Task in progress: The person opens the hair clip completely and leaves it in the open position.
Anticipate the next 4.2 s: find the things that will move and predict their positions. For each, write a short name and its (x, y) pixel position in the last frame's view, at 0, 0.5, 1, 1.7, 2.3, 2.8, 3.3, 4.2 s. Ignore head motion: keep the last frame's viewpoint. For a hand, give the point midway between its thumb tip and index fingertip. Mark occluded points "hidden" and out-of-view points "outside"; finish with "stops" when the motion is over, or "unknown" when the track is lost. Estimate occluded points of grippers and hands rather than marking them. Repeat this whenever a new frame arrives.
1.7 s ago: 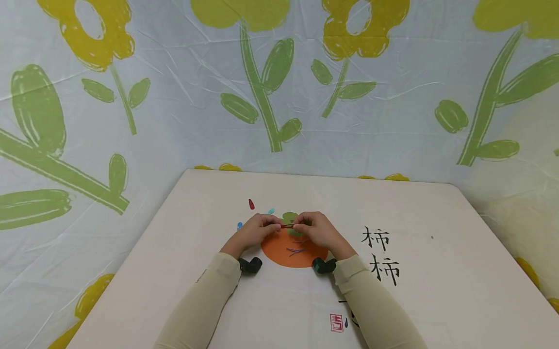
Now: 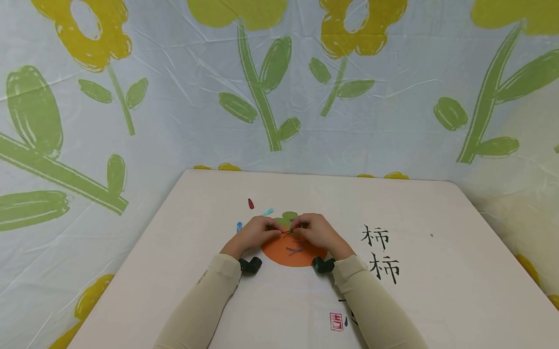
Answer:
left hand: (282, 234) (283, 238) (283, 239) (283, 241) (282, 240) (279, 236) (271, 230) (263, 215)
right hand: (293, 232) (294, 233) (294, 235) (293, 235) (293, 235) (290, 232) (285, 223) (276, 213)

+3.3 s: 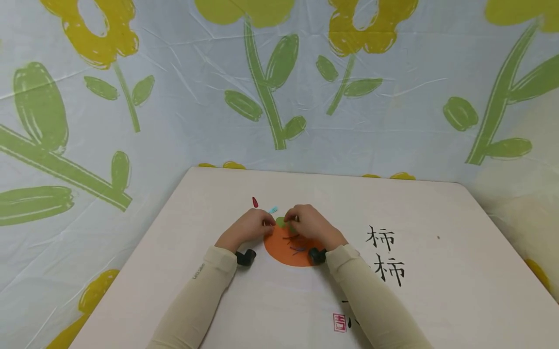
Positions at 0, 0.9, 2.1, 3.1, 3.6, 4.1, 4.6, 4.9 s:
left hand: (275, 229) (267, 215) (265, 212) (265, 214) (264, 213) (267, 211) (272, 211) (276, 212)
right hand: (289, 223) (280, 212) (277, 207) (277, 211) (277, 210) (279, 208) (282, 209) (286, 209)

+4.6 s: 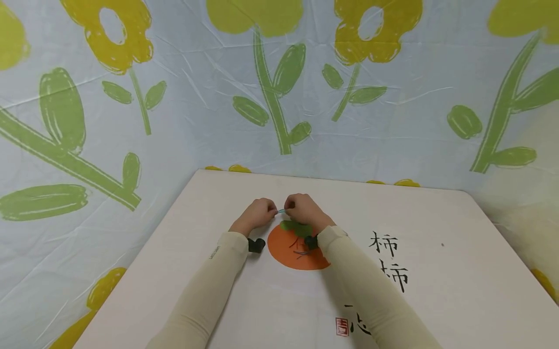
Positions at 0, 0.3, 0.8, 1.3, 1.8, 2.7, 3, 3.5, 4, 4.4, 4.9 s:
light turquoise hair clip: (281, 211) (285, 212) (287, 214) (292, 215) (297, 218) (300, 220) stops
left hand: (277, 214) (280, 215) (284, 216) (288, 217) (292, 220) (296, 222) stops
right hand: (287, 212) (290, 212) (293, 215) (297, 218) (302, 221) (306, 222) stops

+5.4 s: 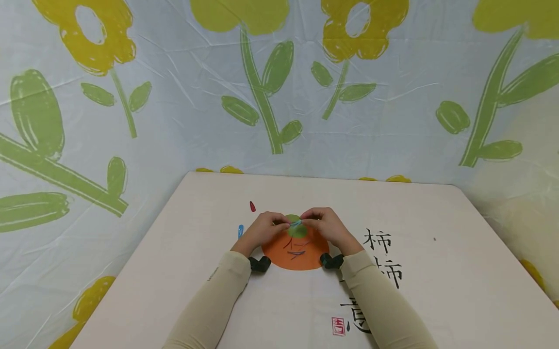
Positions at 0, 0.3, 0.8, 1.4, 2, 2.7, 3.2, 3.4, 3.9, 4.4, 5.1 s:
left hand: (291, 227) (291, 229) (291, 232) (291, 234) (291, 235) (291, 235) (291, 234) (290, 234) (287, 231) (278, 227) (261, 222)
right hand: (302, 221) (303, 223) (303, 225) (303, 227) (303, 228) (303, 229) (303, 229) (303, 228) (303, 227) (298, 224) (286, 218)

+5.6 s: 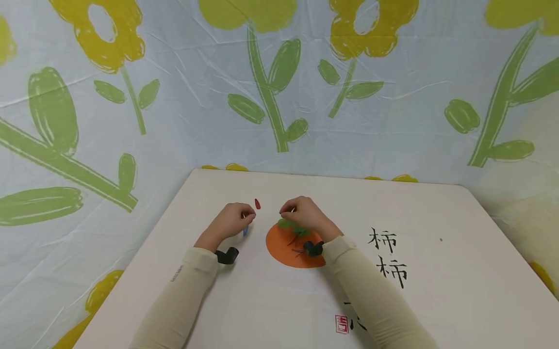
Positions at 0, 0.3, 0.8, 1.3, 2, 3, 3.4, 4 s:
left hand: (255, 218) (248, 219) (240, 225) (237, 231) (240, 235) (244, 237) (244, 238) (244, 232)
right hand: (282, 215) (275, 216) (265, 218) (255, 219) (248, 222) (246, 227) (252, 226) (254, 223)

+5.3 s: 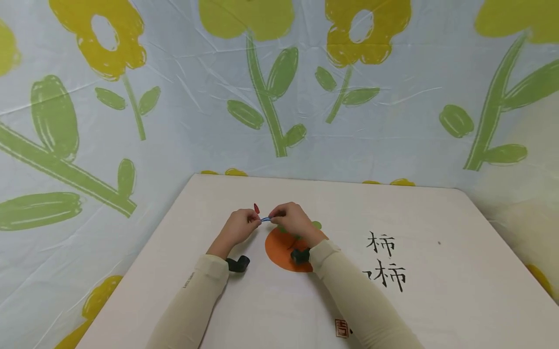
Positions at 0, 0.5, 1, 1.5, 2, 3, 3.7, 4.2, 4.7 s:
blue hair clip: (266, 220) (273, 218) (281, 221) (286, 224) (293, 226) (296, 228) stops
left hand: (260, 223) (268, 220) (275, 223) (282, 226) (288, 229) (292, 230) stops
right hand: (271, 220) (278, 221) (285, 224) (292, 227) (299, 228) (302, 229) (304, 231) stops

